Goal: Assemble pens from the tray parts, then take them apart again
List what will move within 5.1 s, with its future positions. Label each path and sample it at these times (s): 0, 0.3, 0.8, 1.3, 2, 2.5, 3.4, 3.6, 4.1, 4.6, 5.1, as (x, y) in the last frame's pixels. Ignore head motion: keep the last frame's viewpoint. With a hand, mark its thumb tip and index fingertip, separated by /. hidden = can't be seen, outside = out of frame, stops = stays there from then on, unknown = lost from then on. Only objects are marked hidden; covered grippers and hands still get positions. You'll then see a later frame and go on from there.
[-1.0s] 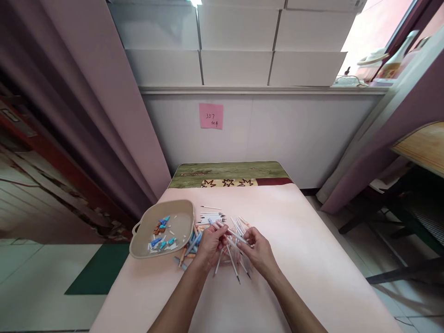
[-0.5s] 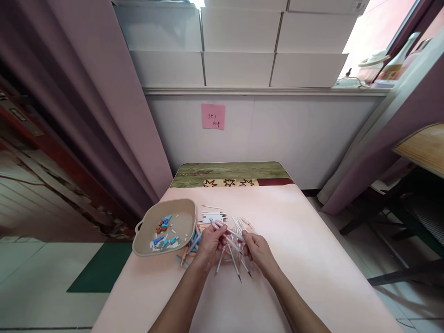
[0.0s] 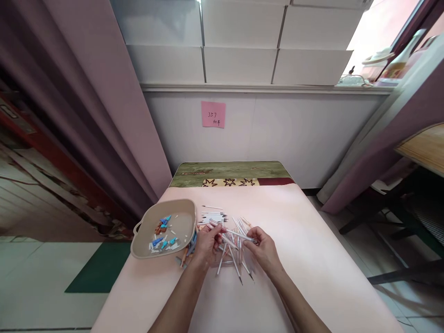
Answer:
clear pen barrel: (218, 228) (215, 228) (217, 230) (217, 231) (225, 230) (225, 229) (214, 228) (208, 231) (221, 230) hidden hidden
translucent pen upper casing: (247, 239) (258, 236) (262, 242) (258, 240) hidden hidden hidden hidden hidden hidden hidden
white pen refill: (228, 240) (228, 239) (231, 241) (231, 239) (239, 240) (238, 239) (236, 243) (245, 238) (239, 227) (238, 223) (235, 220)
left hand: (224, 225)/(224, 230) (221, 223)/(223, 228) (223, 224)/(225, 229) (225, 224)/(227, 229) (234, 225)/(236, 230) (234, 224)/(235, 229) (221, 223)/(225, 228) (218, 227)/(220, 234) (230, 234)/(227, 234) (216, 228)/(224, 224) (217, 241)/(222, 230)
right hand: (244, 240)/(249, 240) (255, 236)/(257, 239) (260, 242)/(263, 245) (257, 240)/(255, 244) (244, 242)/(245, 251) (244, 243)/(243, 246) (244, 246)/(245, 254) (259, 241)/(258, 244) (251, 236)/(249, 237) (253, 235)/(251, 238) (257, 222)/(256, 221)

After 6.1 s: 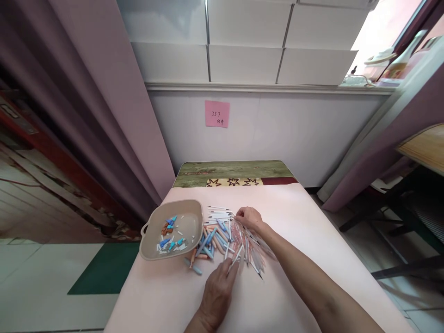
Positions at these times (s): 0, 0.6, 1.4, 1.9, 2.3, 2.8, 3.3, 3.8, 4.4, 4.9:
translucent pink pen casing: hidden hidden hidden (273, 230) (273, 230) (278, 215) (245, 231) hidden hidden hidden
left hand: (225, 276)/(239, 263) (252, 281)/(257, 260) (250, 284)/(258, 265) (194, 282)/(190, 266) (194, 282)/(196, 264) (196, 276)/(193, 259) (198, 279)/(194, 261) (199, 284)/(199, 264) (201, 276)/(207, 263) (194, 281)/(199, 273)
right hand: (238, 217)/(238, 217) (265, 226)/(262, 225) (259, 228)/(259, 232) (234, 229)/(232, 229) (212, 236)/(209, 235) (277, 213)/(280, 214) (244, 223)/(244, 227) (266, 231)/(265, 233) (271, 231)/(267, 231) (277, 233)/(273, 232)

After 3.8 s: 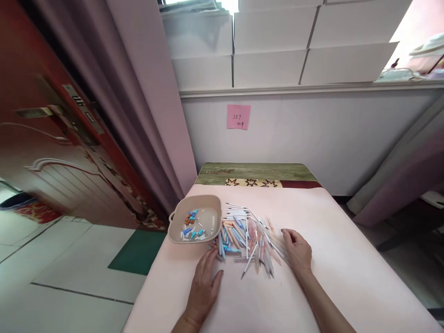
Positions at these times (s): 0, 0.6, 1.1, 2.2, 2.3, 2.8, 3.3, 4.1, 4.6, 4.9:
beige plastic tray: (196, 219) (196, 219) (196, 219) (193, 219) (192, 221) (189, 226) (189, 232) stops
light blue pen grip: (219, 258) (221, 257) hidden (209, 264) (209, 264) (228, 250) hidden hidden hidden hidden
left hand: (217, 271)/(218, 251) (219, 264)/(225, 253) (213, 267)/(217, 261) (195, 248)/(199, 240) (193, 249)/(197, 242) (190, 260)/(195, 250) (194, 271)/(196, 255) (263, 183)/(278, 216) (270, 199)/(273, 218) (217, 247)/(212, 237)
right hand: (285, 231)/(284, 234) (290, 232)/(286, 232) (296, 235)/(292, 233) (289, 245)/(291, 238) (268, 249)/(266, 245) (230, 254)/(231, 252) (261, 246)/(259, 253) unknown

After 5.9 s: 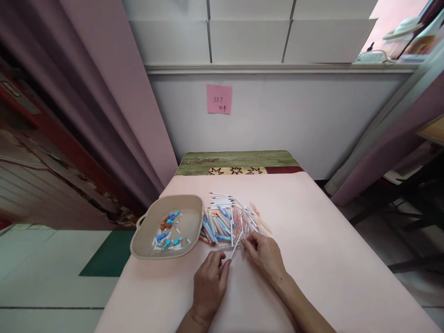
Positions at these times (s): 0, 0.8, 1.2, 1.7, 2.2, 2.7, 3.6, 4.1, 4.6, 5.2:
white pen refill with dark tip: (237, 245) (235, 248) (232, 243) (230, 224) (232, 227) (232, 227) hidden hidden hidden hidden
white ink refill: hidden hidden hidden hidden hidden hidden (255, 205) (271, 191) (275, 198) (257, 235)
clear pen barrel: hidden hidden hidden hidden hidden hidden hidden hidden (243, 232) (230, 236)
left hand: (228, 262)/(228, 262) (224, 266)/(227, 272) (224, 262)/(226, 266) (226, 238)/(226, 242) (229, 253)/(229, 258) (231, 255)/(231, 260) (241, 221)/(243, 224) (248, 233)/(246, 230) (252, 233)/(247, 230) (228, 233)/(231, 234)
right hand: (246, 240)/(249, 248) (242, 250)/(246, 260) (238, 249)/(240, 259) (257, 228)/(257, 236) (264, 210)/(261, 214) (252, 211)/(252, 212) (261, 211)/(257, 212) (268, 198)/(266, 202) (265, 201)/(268, 200) (268, 242)/(265, 243)

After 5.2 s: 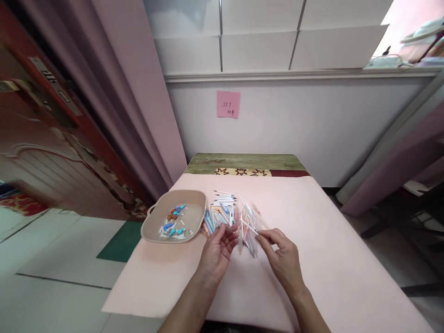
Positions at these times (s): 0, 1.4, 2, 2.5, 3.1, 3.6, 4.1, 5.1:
white ink refill: (251, 228) (224, 253) (215, 253) (213, 254) (217, 255) (238, 235) (237, 210) hidden
clear pen barrel: (227, 228) (212, 250) (197, 245) (195, 245) (201, 247) (154, 235) (166, 237) (126, 220)
left hand: (225, 225)/(228, 226) (218, 249)/(222, 248) (207, 247)/(210, 244) (208, 249)/(211, 246) (214, 253)/(216, 247) (166, 236)/(166, 234) (178, 243)/(174, 242) (139, 218)/(138, 217)
right hand: (261, 236)/(258, 237) (231, 256)/(231, 256) (225, 261)/(224, 259) (223, 261)/(222, 260) (224, 259)/(221, 253) (235, 250)/(235, 246) (234, 219)/(234, 226) unknown

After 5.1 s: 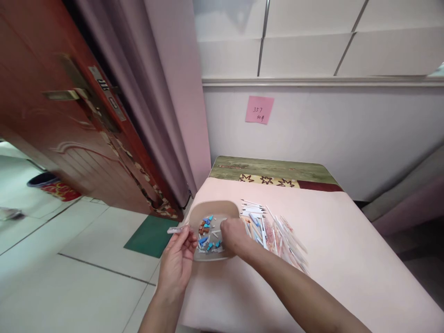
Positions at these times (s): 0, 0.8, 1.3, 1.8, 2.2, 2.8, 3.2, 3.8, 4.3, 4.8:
white ink refill: hidden (246, 207) (218, 211) (210, 211) (238, 212) (244, 222) (243, 223) (253, 220) (244, 230) (241, 232)
clear pen barrel: (178, 229) (171, 219) (195, 224) (195, 223) (204, 222) (220, 230) (218, 229) (217, 228) (219, 224) (226, 225)
left hand: (189, 228)/(188, 227) (181, 217)/(182, 216) (204, 226)/(203, 223) (205, 225)/(202, 223) (214, 226)/(210, 221) (225, 230)/(226, 227) (230, 231)/(227, 226) (220, 226)/(220, 223) (228, 226)/(225, 222) (242, 231)/(237, 231)

